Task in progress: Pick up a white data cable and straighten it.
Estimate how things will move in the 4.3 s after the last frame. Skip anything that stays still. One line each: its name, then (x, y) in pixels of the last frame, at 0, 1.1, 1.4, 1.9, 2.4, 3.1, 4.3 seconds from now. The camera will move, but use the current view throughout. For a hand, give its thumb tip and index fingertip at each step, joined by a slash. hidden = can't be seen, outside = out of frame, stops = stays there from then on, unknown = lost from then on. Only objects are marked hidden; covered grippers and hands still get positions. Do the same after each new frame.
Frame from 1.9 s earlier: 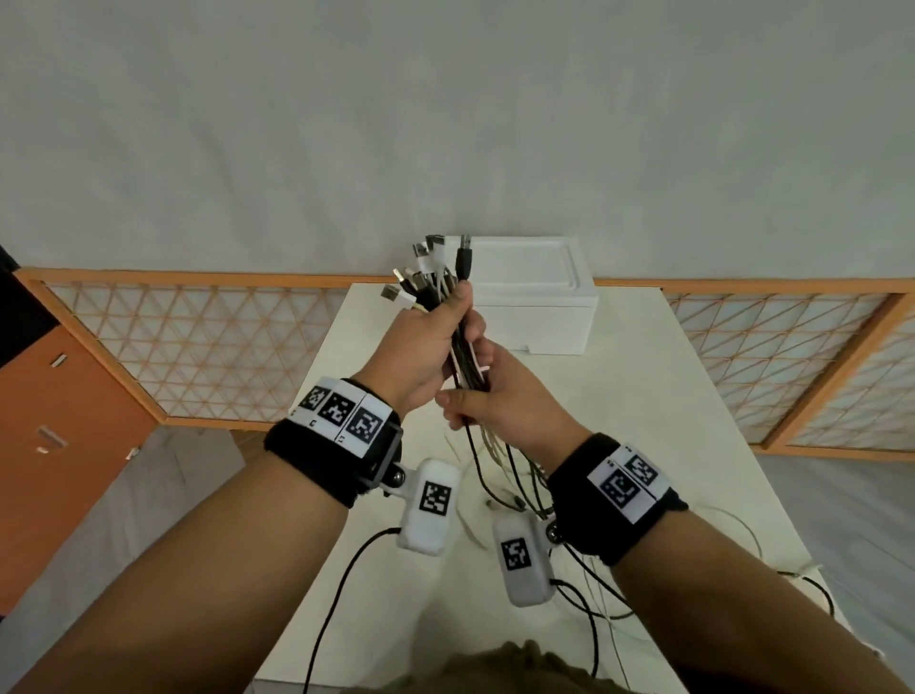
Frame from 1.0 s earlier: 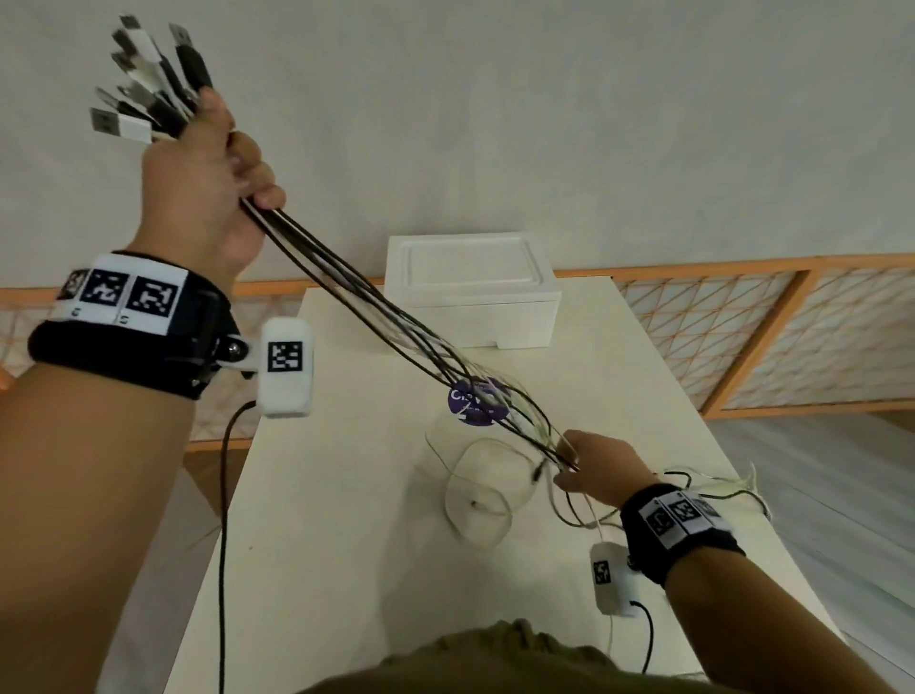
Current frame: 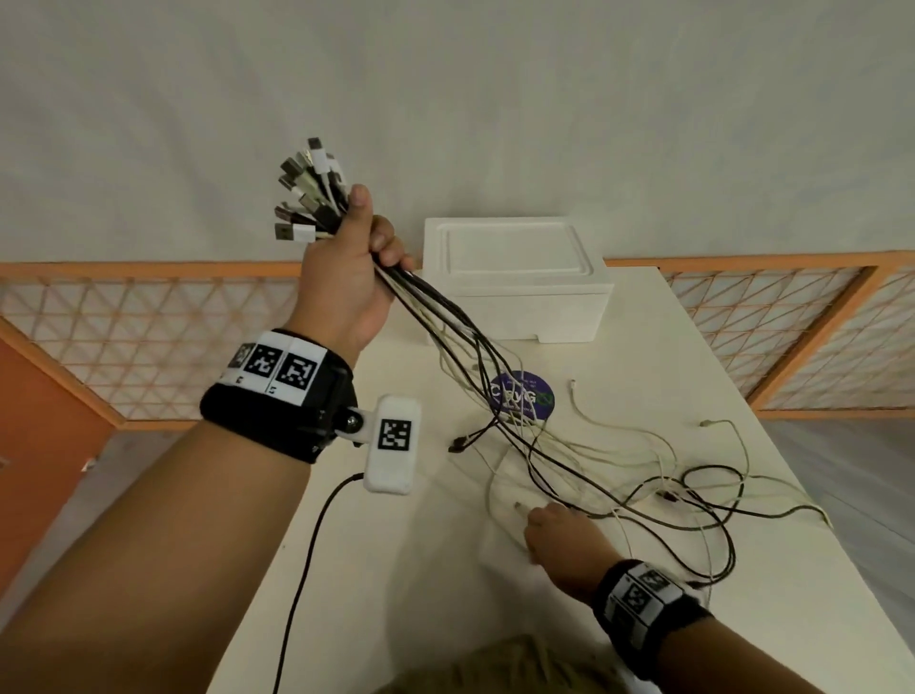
bundle of black and white data cables: (457, 336) (410, 391) (390, 376) (435, 432) (446, 478) (509, 463) (455, 389)
short white data cable: (512, 508) (475, 334) (470, 360) (543, 217) (536, 359) (510, 438) hidden
left hand: (362, 186)/(372, 220) (354, 276)/(326, 287) (298, 270)/(285, 281) (401, 316)/(408, 331) (472, 386)/(459, 391) (511, 362)/(509, 373) (406, 251)/(393, 273)
right hand: (531, 547)/(529, 533) (586, 386)/(584, 397) (603, 440)/(601, 450) (553, 380)/(543, 381) (599, 376)/(594, 388) (547, 439)/(497, 415) (600, 394)/(590, 371)

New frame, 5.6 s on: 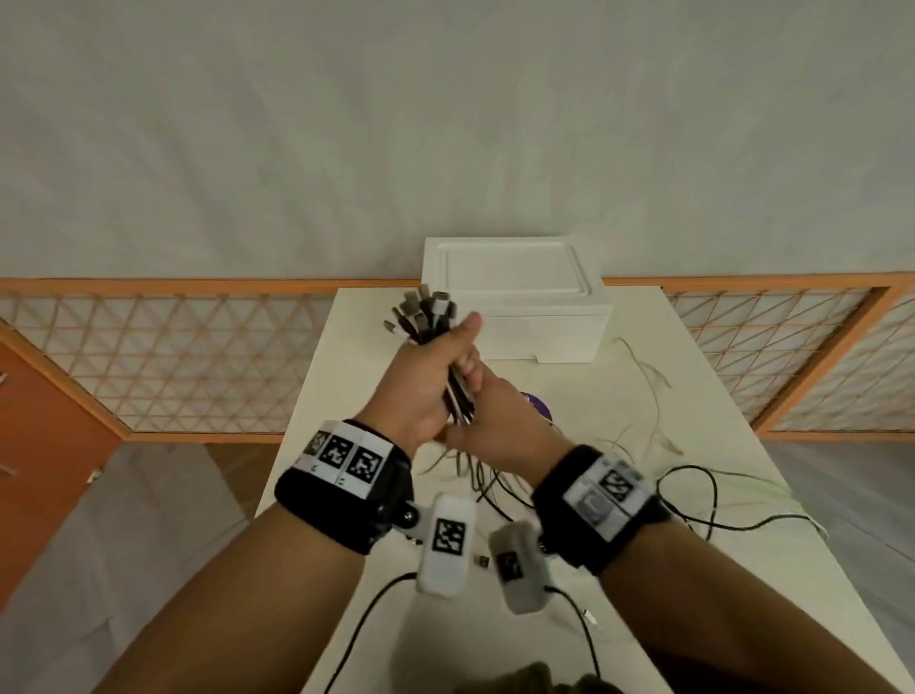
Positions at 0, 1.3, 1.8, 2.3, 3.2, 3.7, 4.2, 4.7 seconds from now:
bundle of black and white data cables: (459, 401) (502, 458) (528, 440) (548, 432) (566, 396) (513, 434) (481, 423) (490, 453)
short white data cable: hidden (414, 405) (418, 398) (386, 398) (465, 593) stops
left hand: (476, 318)/(457, 351) (406, 389)/(421, 385) (370, 386)/(383, 384) (313, 380)/(322, 380) (465, 399)/(448, 352) (551, 394)/(550, 365) (509, 351)/(492, 346) (506, 346)/(515, 352)
right hand: (429, 432)/(440, 391) (467, 425)/(461, 427) (502, 377)/(499, 369) (547, 367)/(528, 362) (539, 329)/(533, 324) (457, 421)/(466, 432) (480, 333)/(494, 274) (441, 362)/(436, 325)

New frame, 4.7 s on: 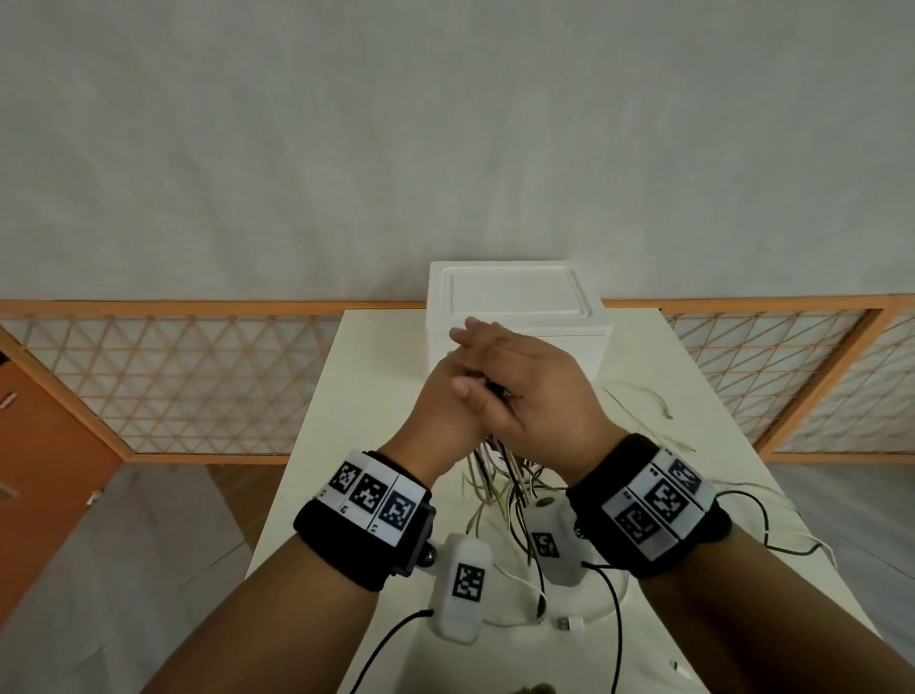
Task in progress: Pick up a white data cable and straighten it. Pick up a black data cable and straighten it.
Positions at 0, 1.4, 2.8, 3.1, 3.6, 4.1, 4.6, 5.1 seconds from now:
bundle of black and white data cables: (497, 465) (454, 456) (465, 458) (467, 468) (443, 455) (434, 457) (428, 454) (458, 458)
short white data cable: (508, 622) (494, 590) hidden hidden hidden hidden hidden hidden
left hand: (512, 363)/(521, 368) (398, 386)/(402, 406) (457, 380)/(463, 399) (475, 408)/(482, 419) (366, 384)/(371, 407) (322, 371)/(328, 389) (390, 353)/(389, 366) (464, 397)/(468, 397)
right hand: (452, 377)/(446, 343) (462, 523)/(477, 515) (480, 427)/(451, 425) (471, 453)/(443, 443) (522, 470)/(507, 443) (541, 485)/(564, 498) (515, 457)/(526, 454) (466, 495)/(450, 442)

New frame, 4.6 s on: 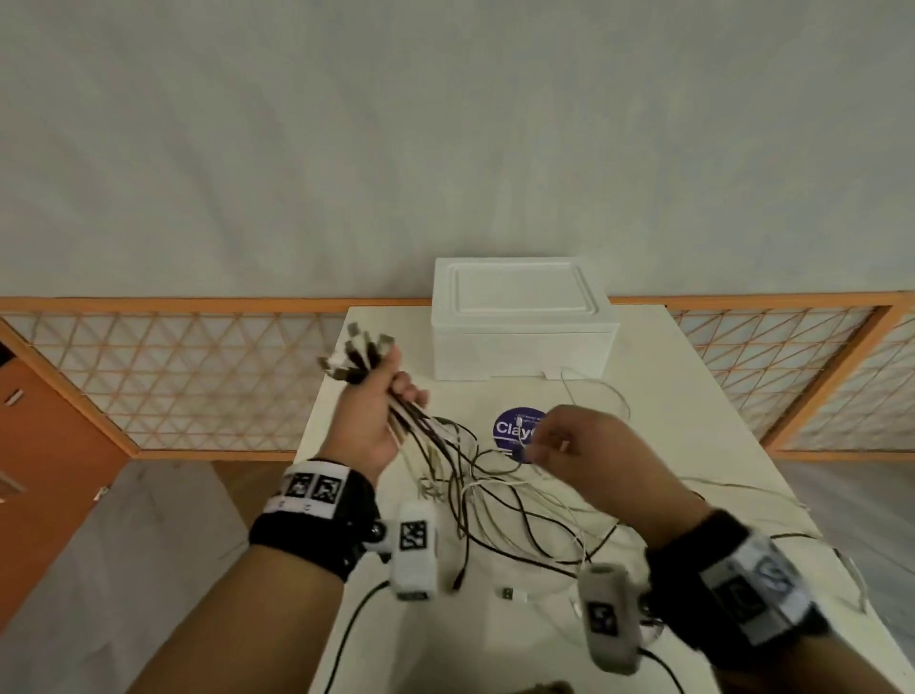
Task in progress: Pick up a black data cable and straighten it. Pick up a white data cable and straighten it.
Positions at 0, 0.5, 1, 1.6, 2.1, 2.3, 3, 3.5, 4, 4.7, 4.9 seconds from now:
bundle of black and white data cables: (436, 451) (467, 455) (464, 464) (471, 451) (474, 455) (470, 455) (479, 475) (461, 470) (459, 473) (462, 483) (466, 484)
left hand: (398, 349)/(397, 362) (473, 394)/(477, 394) (461, 398)/(483, 395) (495, 411)/(488, 394) (439, 407)/(433, 344) (420, 363)/(452, 358) (480, 465)/(494, 473) (454, 414)/(475, 419) (455, 414)/(467, 418) (471, 433)/(464, 421) (470, 429)/(459, 416)
right hand: (524, 454)/(535, 451) (475, 492)/(459, 438) (475, 427)/(472, 432) (454, 452)/(435, 406) (445, 455)/(447, 457) (446, 467)/(454, 463) (448, 461)/(448, 466) (435, 449)/(426, 468) (459, 418)/(452, 402) (475, 369)/(464, 379) (487, 375)/(467, 372)

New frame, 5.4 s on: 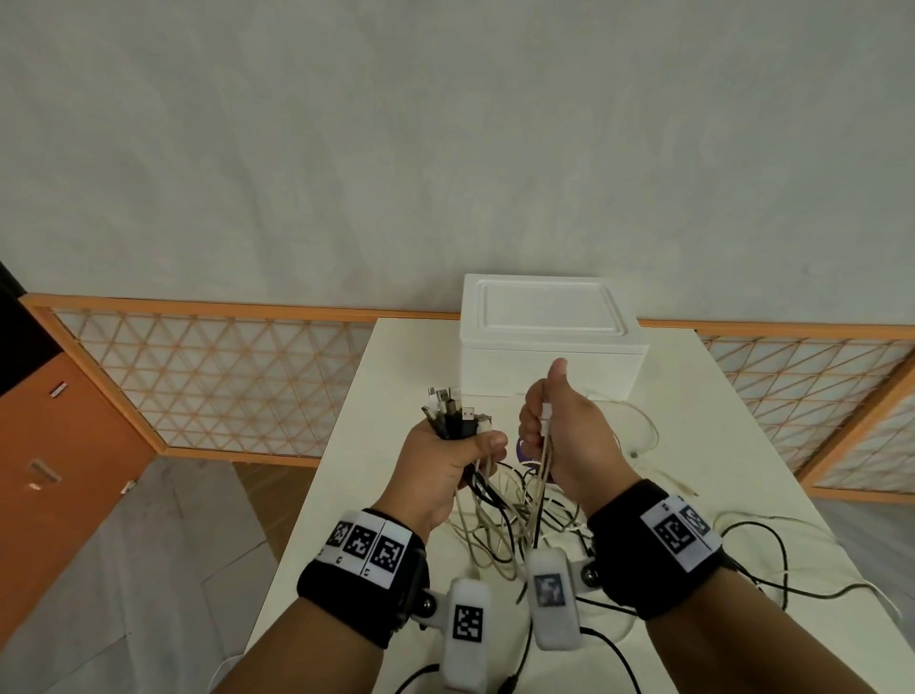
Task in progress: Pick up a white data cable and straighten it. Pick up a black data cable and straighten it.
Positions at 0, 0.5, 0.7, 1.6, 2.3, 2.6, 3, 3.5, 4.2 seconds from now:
bundle of black and white data cables: (497, 501) (504, 500) (505, 496) (553, 494) (559, 495) (561, 497) (564, 503) (567, 498) (560, 491)
left hand: (504, 439)/(490, 431) (505, 450)/(511, 431) (491, 448)/(499, 430) (533, 415)/(531, 426) (546, 433)/(552, 427) (552, 445)/(562, 445) (559, 462)/(566, 455) (564, 454)/(571, 433) (538, 454)/(531, 386)
right hand: (555, 357)/(532, 407) (491, 411)/(505, 421) (534, 384)/(531, 406) (572, 360)/(573, 377) (571, 392)/(572, 407) (558, 393)/(559, 393) (537, 422)/(554, 424) (545, 410)/(552, 403) (519, 432)/(521, 414)

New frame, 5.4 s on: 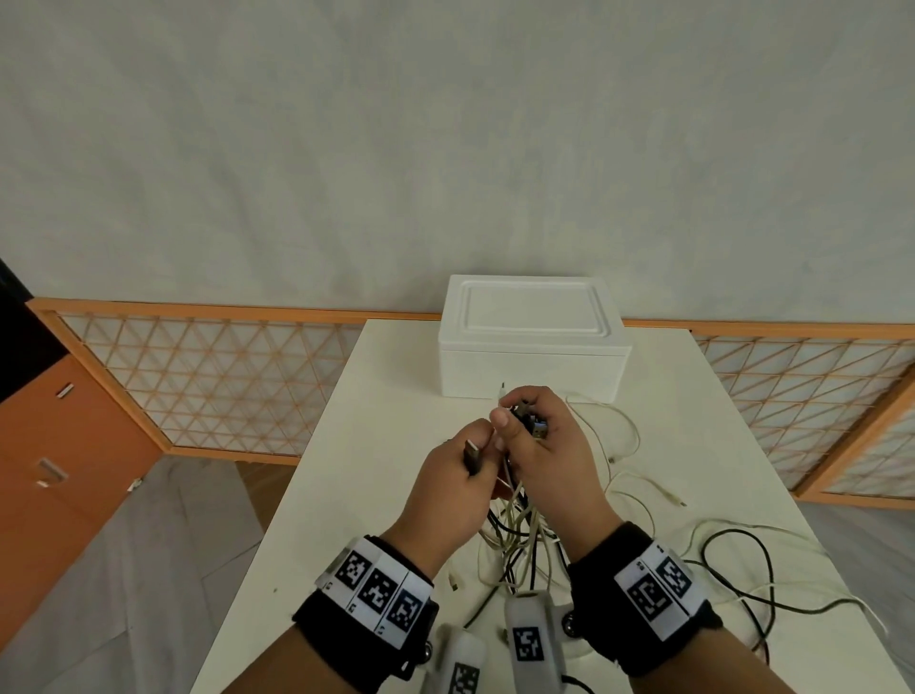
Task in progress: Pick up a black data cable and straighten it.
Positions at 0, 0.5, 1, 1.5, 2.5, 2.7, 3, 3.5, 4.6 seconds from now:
left hand: (499, 427)/(516, 442) (510, 435)/(518, 451) (509, 450)/(507, 461) (517, 462)/(501, 477) (498, 441)/(486, 456) (497, 435)/(471, 438) (499, 411)/(470, 402) (469, 393)/(493, 390) (560, 475)/(489, 387)
right hand: (496, 410)/(500, 404) (505, 409)/(494, 402) (534, 392)/(530, 405) (530, 393)/(538, 402) (526, 402)/(544, 393) (511, 408)/(532, 423) (464, 448)/(487, 441) (464, 439)/(468, 404) (485, 420)/(490, 432)

